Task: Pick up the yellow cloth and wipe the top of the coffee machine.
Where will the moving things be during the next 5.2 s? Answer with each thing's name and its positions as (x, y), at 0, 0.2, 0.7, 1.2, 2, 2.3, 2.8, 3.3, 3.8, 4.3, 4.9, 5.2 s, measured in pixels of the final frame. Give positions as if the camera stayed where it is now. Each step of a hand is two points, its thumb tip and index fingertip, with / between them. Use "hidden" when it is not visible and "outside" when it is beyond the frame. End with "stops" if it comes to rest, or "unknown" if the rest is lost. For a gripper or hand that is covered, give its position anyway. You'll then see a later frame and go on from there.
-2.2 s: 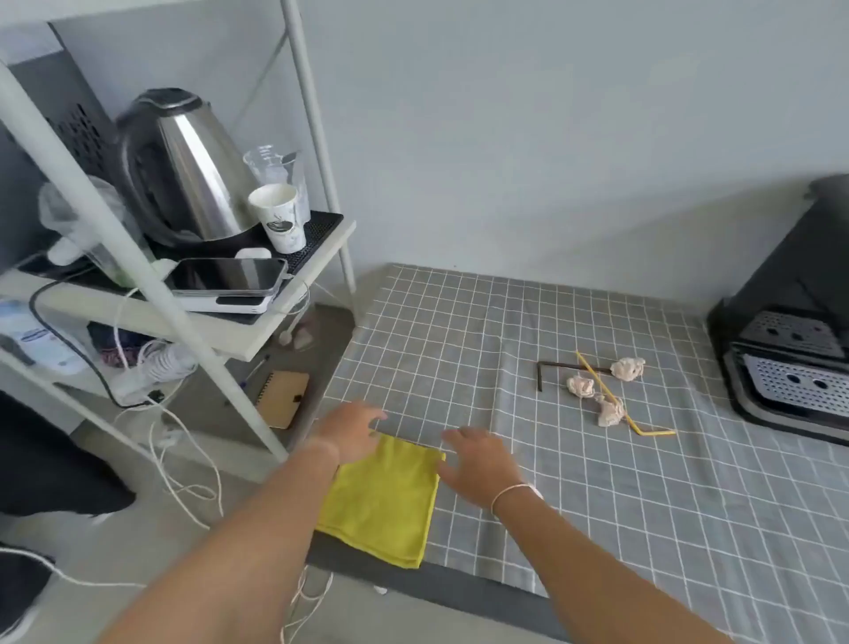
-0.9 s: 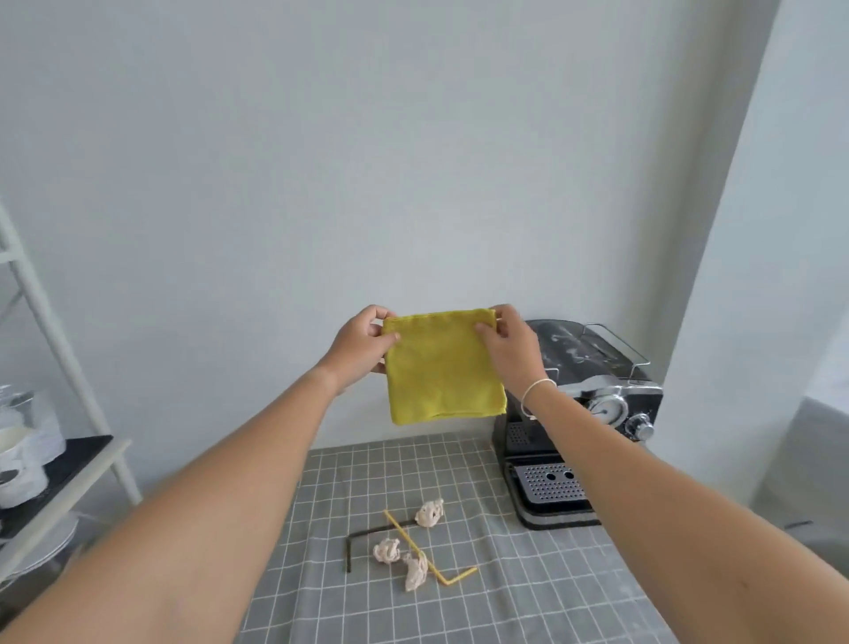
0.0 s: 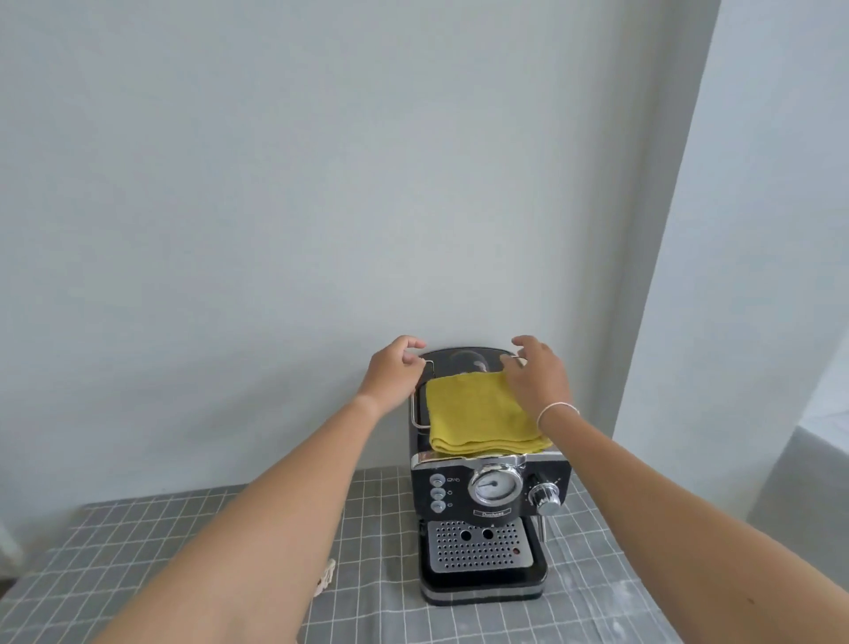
yellow cloth: (480, 413) (474, 417) (486, 396) (483, 413) (492, 393) (481, 371) (492, 390) (488, 398) (486, 405) (478, 401) (482, 415) (482, 390)
left hand: (417, 358)/(425, 347) (414, 358)/(423, 350) (419, 367)/(420, 357) (418, 368)/(422, 360) (417, 369)/(421, 364) (415, 371)/(423, 372) (425, 337)/(436, 359) (420, 335)/(435, 354) (422, 333)/(436, 354) (424, 333)/(440, 354) (431, 330)/(450, 351) (432, 332)/(449, 346)
right hand: (507, 355)/(511, 342) (474, 365)/(482, 350) (456, 382)/(464, 361) (467, 402)/(444, 399) (467, 377)/(459, 358) (458, 361)/(456, 346) (468, 371)/(461, 355) (461, 384)/(446, 371) (456, 385)/(441, 377) (443, 385)/(436, 371) (443, 400)/(434, 380) (453, 374)/(446, 360)

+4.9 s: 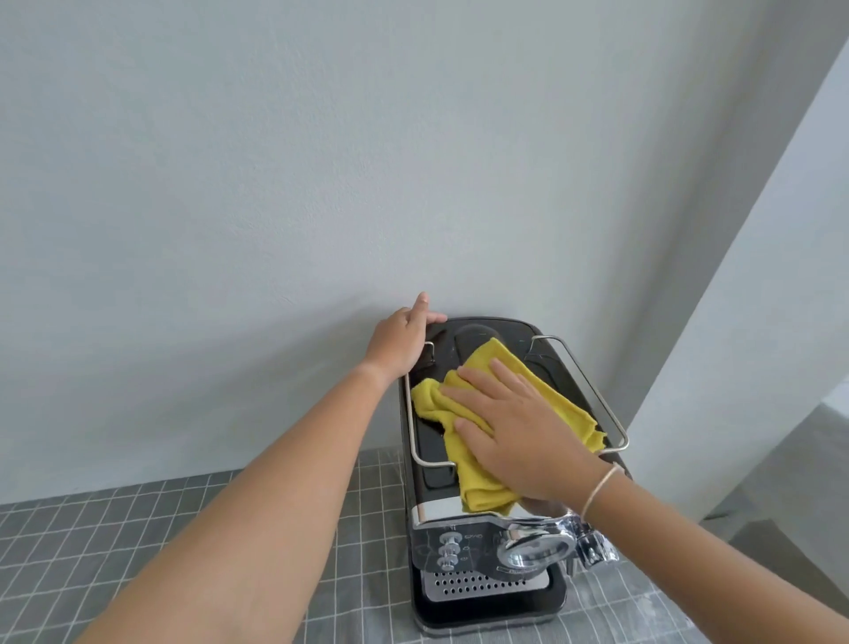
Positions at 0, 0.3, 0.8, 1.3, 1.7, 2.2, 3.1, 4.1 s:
yellow cloth: (501, 422) (491, 375) (485, 364) (488, 389) (497, 428) (531, 499) (539, 498) (540, 396)
left hand: (423, 293)/(448, 320) (425, 296)/(446, 313) (419, 297)/(439, 307) (413, 289)/(435, 301) (420, 298)/(438, 312) stops
right hand: (450, 410)/(433, 374) (456, 358)/(444, 334) (453, 347)/(440, 328) (454, 380)/(420, 358) (472, 410)/(429, 411) (511, 489)/(464, 489) (486, 498)/(479, 444) (518, 360)/(577, 363)

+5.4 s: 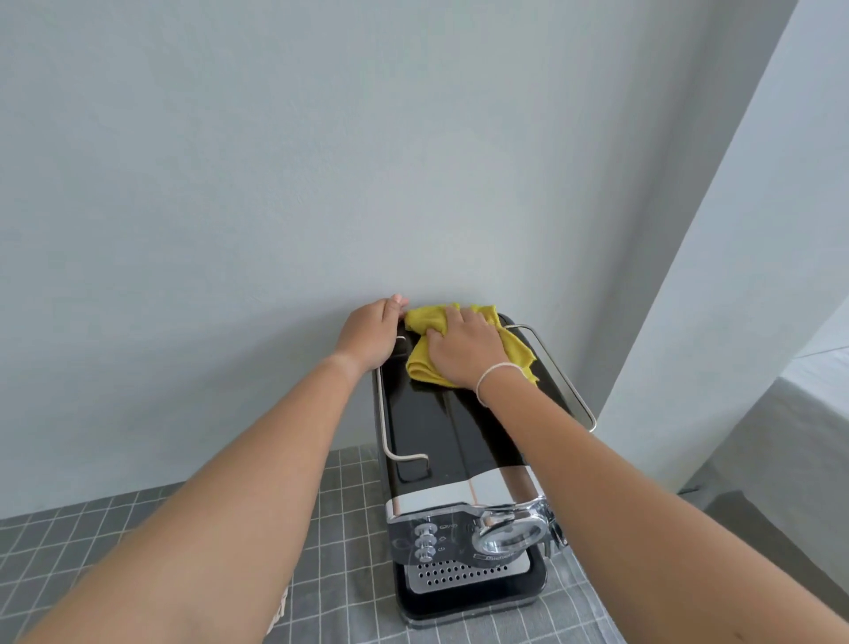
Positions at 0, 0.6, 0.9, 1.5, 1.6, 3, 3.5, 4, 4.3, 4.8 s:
yellow cloth: (464, 345) (461, 337) (464, 343) (459, 335) (455, 337) (514, 373) (471, 420) (459, 393) (480, 422) (479, 421)
right hand: (433, 328)/(451, 310) (430, 323)/(444, 317) (440, 320)/(449, 326) (424, 323)/(432, 309) (415, 330)/(418, 312) (492, 346)/(526, 338) (419, 421)/(403, 381) (417, 401)/(380, 375) (425, 433)/(410, 392) (438, 399)/(413, 381)

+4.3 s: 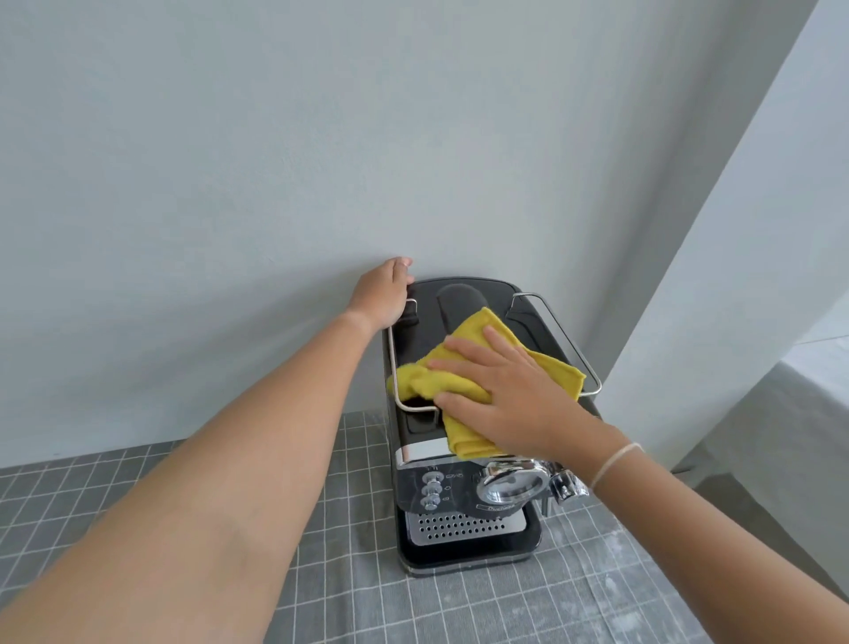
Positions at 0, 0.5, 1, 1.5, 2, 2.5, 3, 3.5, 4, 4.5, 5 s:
yellow cloth: (488, 382) (488, 382) (511, 433) (591, 466) (591, 446) (555, 348) (529, 321) (505, 416) (523, 314) (524, 324) (528, 327)
left hand: (398, 262)/(410, 262) (400, 261)/(411, 263) (400, 264)/(410, 266) (484, 273)/(468, 304) (505, 303)/(491, 295) (515, 303)/(499, 302) (536, 309)/(500, 290) (535, 303)/(506, 295) (535, 302)/(505, 294) (526, 304)/(502, 297) (518, 302)/(501, 298)
right hand: (435, 390)/(421, 352) (448, 358)/(424, 342) (465, 415)/(443, 389) (580, 453)/(549, 418) (598, 381)/(567, 368) (559, 305)/(536, 303) (521, 282)/(497, 287) (498, 389)/(487, 383) (519, 274)/(493, 272) (524, 296)/(512, 285) (527, 299)/(513, 293)

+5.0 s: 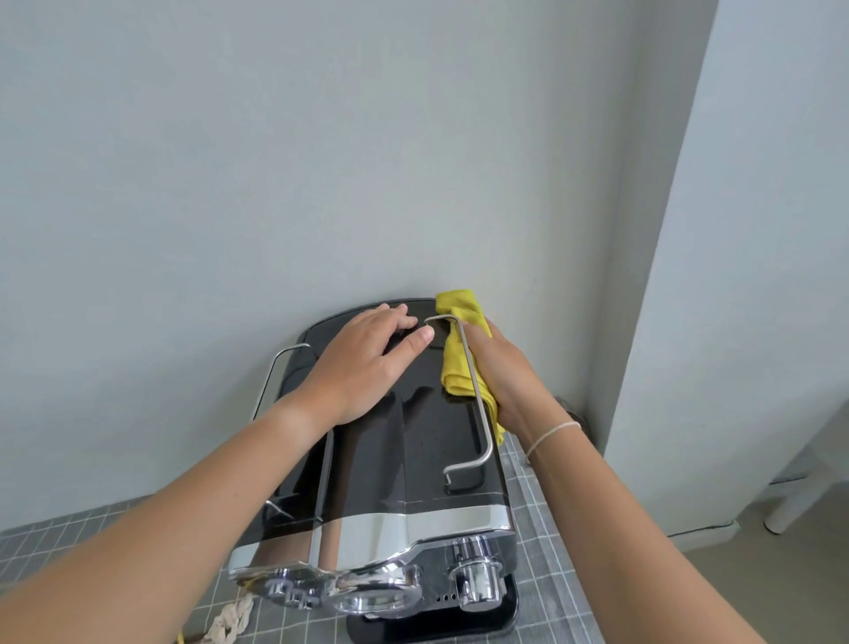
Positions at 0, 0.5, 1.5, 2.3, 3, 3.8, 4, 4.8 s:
yellow cloth: (464, 353) (469, 364) (506, 515) (392, 447) (369, 516) (378, 497) (393, 425) (408, 352)
left hand: (425, 331)/(423, 323) (424, 326)/(428, 334) (410, 316)/(417, 337) (275, 344)/(293, 326) (275, 349)/(303, 328) (278, 300)/(324, 293) (273, 295)/(310, 280) (284, 305)/(301, 283)
right hand: (455, 320)/(445, 312) (461, 326)/(450, 330) (509, 464)/(498, 454) (302, 417)/(349, 357) (286, 476)/(311, 402) (292, 450)/(308, 394) (315, 390)/(330, 348) (354, 327)/(373, 307)

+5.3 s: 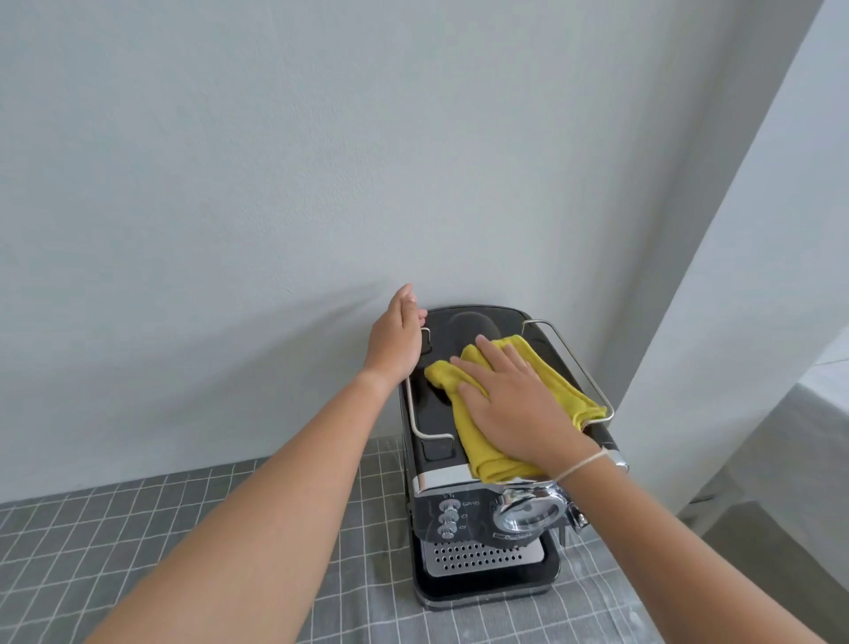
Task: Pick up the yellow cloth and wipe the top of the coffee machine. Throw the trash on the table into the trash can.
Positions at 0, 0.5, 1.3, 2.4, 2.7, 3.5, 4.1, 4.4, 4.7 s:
yellow cloth: (511, 405) (531, 433) (533, 460) outside outside outside outside stops
left hand: (408, 297)/(412, 286) (426, 354)/(426, 331) (448, 429)/(452, 409) (544, 458)/(520, 395) (541, 458)/(516, 396) (540, 459)/(515, 397) (519, 463)/(514, 411) (480, 462)/(485, 413) (340, 483)/(357, 435)
right hand: (460, 374)/(449, 346) (480, 397)/(473, 362) (493, 453)/(483, 424) outside/(466, 600) outside/(435, 622) outside outside outside outside

